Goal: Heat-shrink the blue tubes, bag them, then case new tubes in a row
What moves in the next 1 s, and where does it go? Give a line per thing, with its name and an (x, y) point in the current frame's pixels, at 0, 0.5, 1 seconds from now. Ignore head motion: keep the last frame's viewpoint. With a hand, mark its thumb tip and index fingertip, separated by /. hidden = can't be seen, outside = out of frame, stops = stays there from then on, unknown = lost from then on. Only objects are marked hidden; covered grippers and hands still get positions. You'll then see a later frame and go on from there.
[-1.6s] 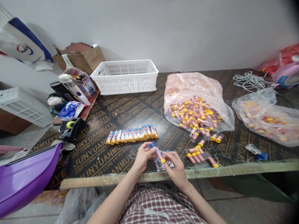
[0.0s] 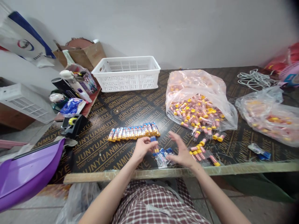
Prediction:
pink tube with yellow cap: (156, 147) (143, 129) (142, 131)
small clear bag with blue top: (155, 144) (143, 128) (142, 130)
left hand: (158, 141)/(154, 141) (147, 124)/(140, 121) (153, 153)/(151, 153)
right hand: (168, 153)/(171, 133) (187, 129)/(193, 127) (181, 134)/(184, 128)

